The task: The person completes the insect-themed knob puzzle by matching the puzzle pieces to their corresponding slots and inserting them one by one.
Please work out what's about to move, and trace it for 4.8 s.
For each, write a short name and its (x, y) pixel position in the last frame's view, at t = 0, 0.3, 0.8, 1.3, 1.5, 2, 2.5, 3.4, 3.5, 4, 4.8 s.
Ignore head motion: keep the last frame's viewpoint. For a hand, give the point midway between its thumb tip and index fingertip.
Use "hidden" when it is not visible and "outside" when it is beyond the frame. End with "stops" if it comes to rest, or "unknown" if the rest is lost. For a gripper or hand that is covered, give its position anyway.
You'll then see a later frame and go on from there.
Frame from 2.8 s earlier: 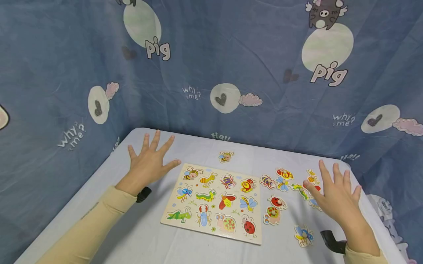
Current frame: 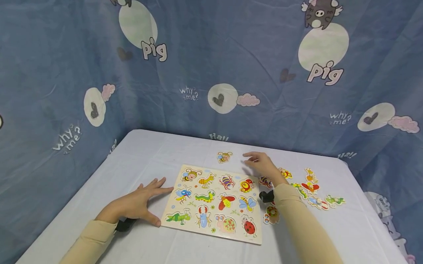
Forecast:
bee puzzle piece: (225, 157) (225, 157) (225, 157) (223, 157) (223, 157) (223, 158) (223, 158) (218, 163) (216, 163) (203, 169) (189, 175)
right hand: (237, 158) (230, 156) (222, 156) (217, 156) (217, 156) (217, 157) (218, 158) (213, 161) (211, 162) (198, 167) (185, 174)

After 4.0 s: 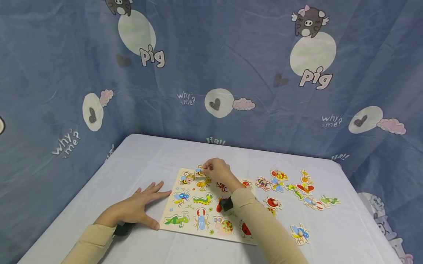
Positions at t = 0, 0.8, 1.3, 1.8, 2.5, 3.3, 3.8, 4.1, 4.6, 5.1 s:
bee puzzle piece: (201, 172) (187, 178) stops
right hand: (196, 170) (183, 177) (181, 178) (181, 178) (181, 177) (180, 177) (189, 174) (199, 170) (218, 165) (233, 161)

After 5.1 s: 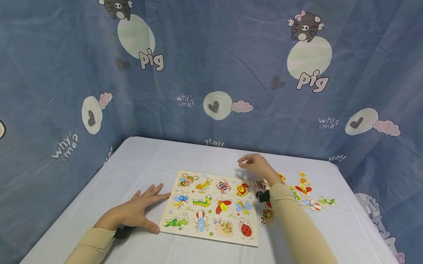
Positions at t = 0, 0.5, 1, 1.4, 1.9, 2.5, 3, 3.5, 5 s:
right hand: (232, 163) (246, 163) (259, 165) (271, 166) (281, 168) (294, 176) (297, 178) (297, 178) (291, 176)

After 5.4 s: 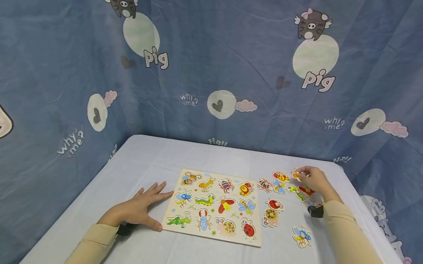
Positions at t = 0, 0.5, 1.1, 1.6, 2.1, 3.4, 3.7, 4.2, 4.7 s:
orange ant puzzle piece: (297, 175) (290, 172) (283, 172) (275, 172) (267, 172) (247, 171) (242, 172) (236, 173) (231, 174)
right hand: (290, 174) (282, 172) (276, 172) (268, 171) (260, 170) (240, 169) (236, 170) (231, 171) (225, 172)

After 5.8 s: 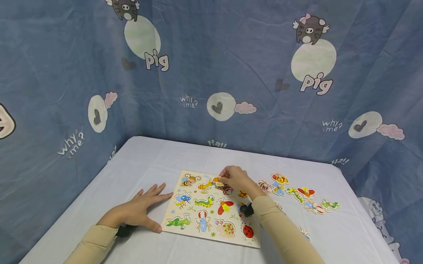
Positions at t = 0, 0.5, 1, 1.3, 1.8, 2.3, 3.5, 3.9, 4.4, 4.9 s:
orange ant puzzle piece: (219, 180) (214, 181) (210, 184) (207, 186) stops
right hand: (213, 178) (208, 179) (204, 182) (202, 183) (200, 185) (199, 186) (202, 183) (217, 177) (239, 177) (254, 180)

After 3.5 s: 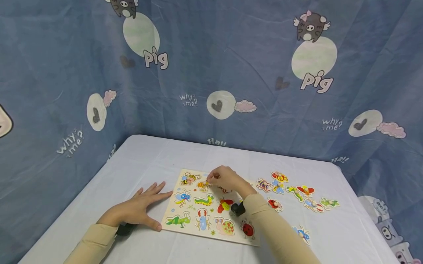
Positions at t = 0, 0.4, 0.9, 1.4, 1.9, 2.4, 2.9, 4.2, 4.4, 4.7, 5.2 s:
right hand: (202, 181) (216, 175) (239, 175) (254, 178) (260, 183) (262, 184) (257, 184) (258, 185) (258, 184) (258, 182) (256, 180)

